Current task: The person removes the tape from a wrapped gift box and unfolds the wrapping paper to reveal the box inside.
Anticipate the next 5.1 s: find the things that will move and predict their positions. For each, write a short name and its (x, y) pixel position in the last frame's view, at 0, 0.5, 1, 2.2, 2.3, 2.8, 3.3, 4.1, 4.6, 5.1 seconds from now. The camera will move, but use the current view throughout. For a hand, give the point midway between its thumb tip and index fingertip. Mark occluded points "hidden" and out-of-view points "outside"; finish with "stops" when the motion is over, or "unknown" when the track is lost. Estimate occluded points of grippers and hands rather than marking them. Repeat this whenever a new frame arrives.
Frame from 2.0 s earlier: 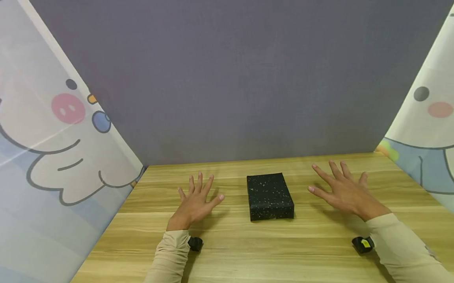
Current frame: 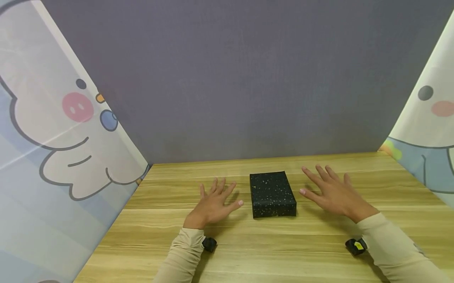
gift box wrapped in black speckled paper: (272, 194) (272, 194) (272, 194) (272, 194) (272, 194) (272, 193) (269, 190) (268, 188) stops
left hand: (238, 195) (242, 195) (247, 194) (255, 196) (255, 196) (252, 192) (249, 187) (249, 186) (245, 181) (250, 184)
right hand: (306, 182) (299, 183) (295, 187) (290, 190) (290, 190) (291, 193) (289, 192) (290, 187) (291, 186) (294, 182)

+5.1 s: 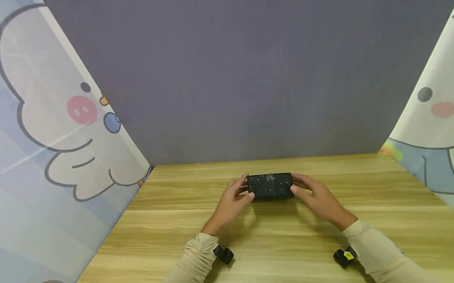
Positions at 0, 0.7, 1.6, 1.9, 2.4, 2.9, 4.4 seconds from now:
left hand: (251, 185) (257, 197) stops
right hand: (294, 183) (291, 190) (280, 201) stops

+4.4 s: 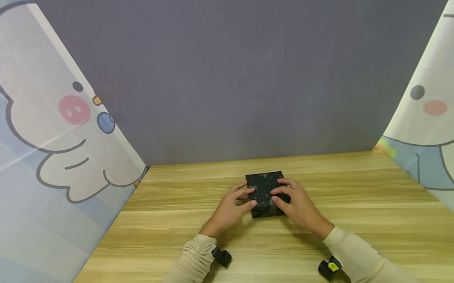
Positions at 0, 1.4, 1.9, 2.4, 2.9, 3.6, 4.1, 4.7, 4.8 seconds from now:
right hand: (273, 200) (277, 205) (278, 207) (279, 211) (280, 212) (282, 211) (284, 211) (279, 206) (279, 205)

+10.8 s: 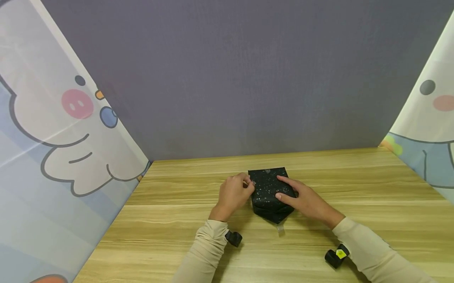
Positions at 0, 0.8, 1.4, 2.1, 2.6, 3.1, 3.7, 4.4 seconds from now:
left hand: (251, 187) (249, 187) (248, 184) (245, 195) (244, 197) (245, 196) (245, 197) (250, 176)

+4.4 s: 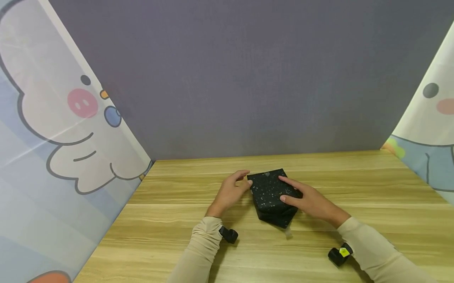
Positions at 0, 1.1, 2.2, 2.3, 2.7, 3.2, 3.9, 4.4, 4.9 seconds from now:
left hand: (251, 178) (260, 186) (262, 192) (261, 193) (260, 191) (261, 189) (261, 188) (260, 186) (259, 185)
right hand: (282, 189) (293, 181) (287, 188) stops

